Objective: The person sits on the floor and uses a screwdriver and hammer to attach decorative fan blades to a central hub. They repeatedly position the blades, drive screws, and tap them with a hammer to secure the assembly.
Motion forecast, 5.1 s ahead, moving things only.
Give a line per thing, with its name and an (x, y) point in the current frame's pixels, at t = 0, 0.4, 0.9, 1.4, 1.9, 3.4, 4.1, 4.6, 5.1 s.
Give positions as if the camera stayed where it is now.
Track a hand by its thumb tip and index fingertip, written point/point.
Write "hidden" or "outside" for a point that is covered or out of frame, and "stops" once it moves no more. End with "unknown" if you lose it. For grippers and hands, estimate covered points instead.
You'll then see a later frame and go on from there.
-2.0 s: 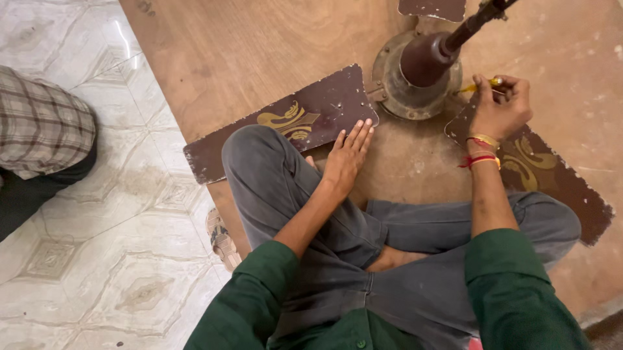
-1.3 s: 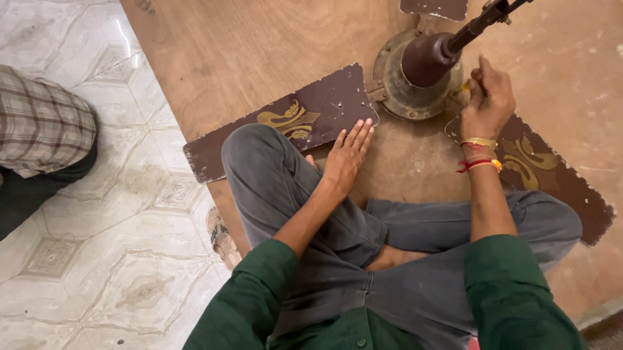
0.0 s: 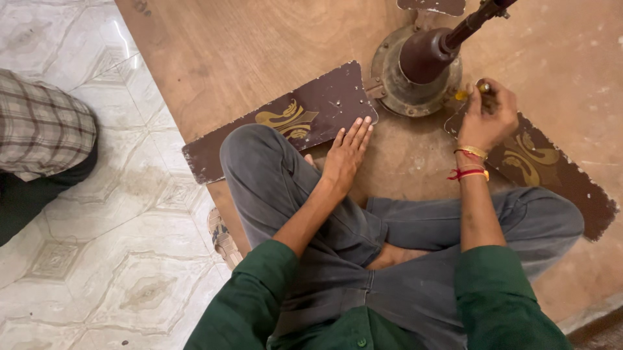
yellow screwdriver: (468, 92) (453, 112) (404, 170) stops
left hand: (336, 160)/(367, 126) (349, 155)/(366, 125) (348, 153)/(365, 127) (324, 154)/(363, 128) (312, 154)/(348, 130) (317, 158)/(360, 135) (309, 155)/(348, 137) (307, 153)/(349, 135) (304, 156)/(349, 134)
right hand: (473, 86)/(485, 83) (454, 117)/(454, 100) (430, 129)/(436, 131) (440, 102)/(454, 106) (449, 103)/(459, 103) (447, 108)/(455, 99) (450, 109)/(455, 104) (469, 96)/(472, 96) (452, 98)/(457, 88)

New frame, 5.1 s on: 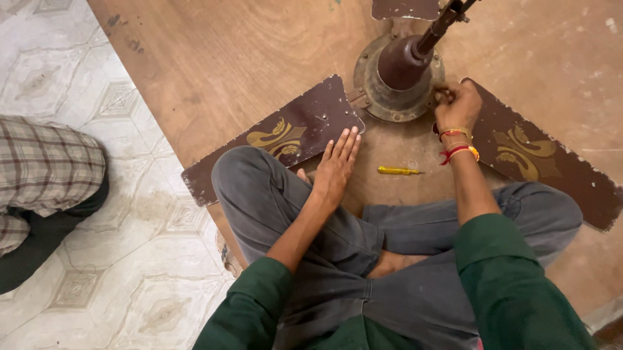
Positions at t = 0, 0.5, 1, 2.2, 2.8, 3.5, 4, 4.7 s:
brown fan blade with gold motif: (531, 156) (531, 156) (531, 156) (531, 156) (556, 160) (574, 175) (560, 166) (560, 166)
small dark screw: hidden hidden hidden hidden hidden hidden (413, 164) (387, 176)
small dark screw: hidden hidden hidden hidden hidden hidden (419, 171) (384, 182)
left hand: (299, 167)/(341, 141) (298, 164)/(339, 141) (301, 167)/(339, 142) (344, 165)/(362, 131) (350, 180)/(360, 144) (345, 174)/(355, 142) (371, 179)/(372, 150) (380, 189)/(390, 175)
right hand: (437, 95)/(441, 84) (444, 96)/(443, 85) (440, 92)/(443, 88) (457, 157)/(443, 165) (506, 137)/(498, 153) (502, 137)/(490, 145) (429, 163)/(408, 158) (391, 183)/(375, 176)

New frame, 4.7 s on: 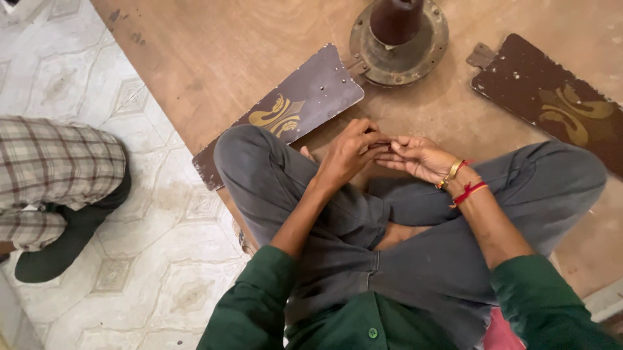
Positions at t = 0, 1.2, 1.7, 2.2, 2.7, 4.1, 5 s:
small dark screw: (389, 141) (427, 121) (453, 96) (443, 42) (435, 49) hidden hidden
small dark screw: (383, 144) (385, 137) (371, 129) (373, 132) stops
left hand: (380, 151)/(389, 136) (383, 139)/(383, 132) (370, 135)/(370, 126) (371, 136)/(375, 128) (376, 139)/(376, 131) stops
right hand: (393, 147)/(377, 142) (433, 111)/(421, 121) (458, 93)/(454, 86) (450, 48)/(452, 38) (438, 45)/(443, 37) (437, 39)/(449, 44) (437, 42)/(449, 49)

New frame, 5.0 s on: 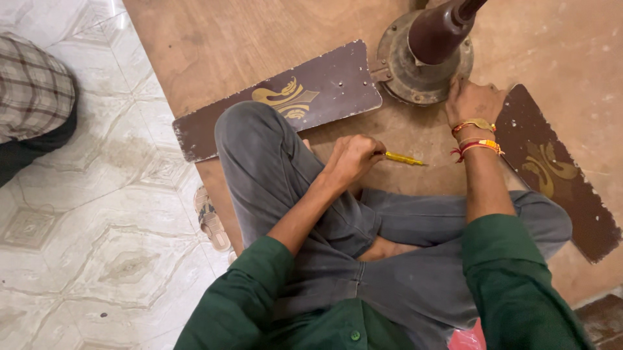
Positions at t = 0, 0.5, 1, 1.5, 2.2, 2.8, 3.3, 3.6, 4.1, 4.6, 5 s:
small dark screw: (382, 153) (384, 151) (385, 151) (393, 158) (467, 73) stops
right hand: (453, 81)/(459, 90) (439, 101)/(437, 106) (397, 154)/(389, 150) (400, 160)/(391, 157) (473, 70)/(478, 71) (470, 71)/(470, 73) (463, 72)/(475, 77) (471, 69)/(478, 78) (469, 70)/(474, 68) (474, 73)/(468, 72) (470, 69)/(471, 70)

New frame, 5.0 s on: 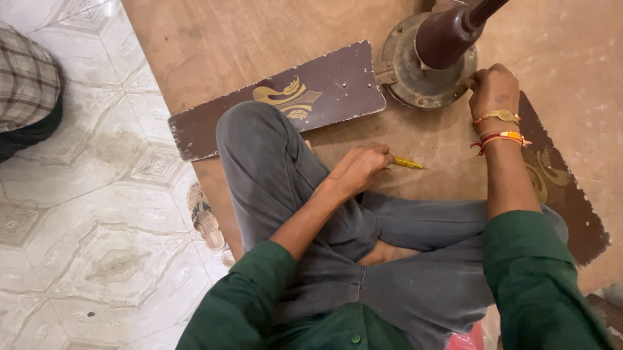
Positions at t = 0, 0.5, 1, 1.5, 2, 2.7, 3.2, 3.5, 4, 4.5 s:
yellow screwdriver: (406, 163) (406, 163) (403, 166) (416, 155) (493, 94) (489, 91) (488, 91) (487, 91) (484, 87) (481, 87)
left hand: (386, 171)/(392, 164) (386, 171)/(389, 165) (360, 158)/(371, 146) (363, 158)/(369, 149) (359, 159)/(368, 150) (360, 137)/(370, 105) (354, 152)/(363, 109) (356, 135)/(365, 103) (355, 147)/(365, 107) (353, 144)/(364, 108)
right hand: (471, 81)/(472, 82) (470, 75)/(473, 89) (401, 170)/(406, 153) (411, 157)/(417, 141) (509, 87)/(523, 84) (499, 82)/(512, 83) (495, 84)/(506, 83) (497, 86)/(508, 84) (492, 76)/(505, 61) (491, 76)/(499, 62)

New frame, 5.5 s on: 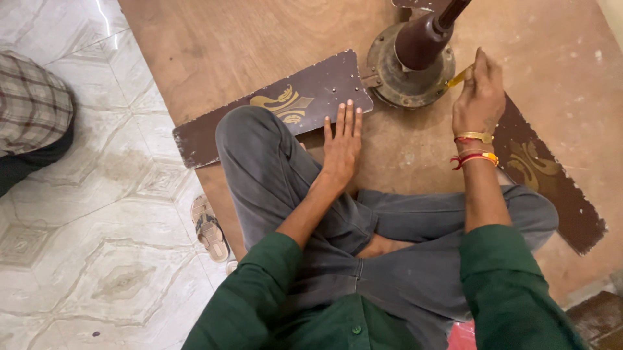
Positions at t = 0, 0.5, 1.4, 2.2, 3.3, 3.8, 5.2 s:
right hand: (473, 72)/(478, 52) (467, 69)/(469, 49) (447, 70)/(462, 55) (471, 79)/(476, 65) (468, 75)/(475, 52) (453, 76)/(459, 62) (457, 76)/(458, 63)

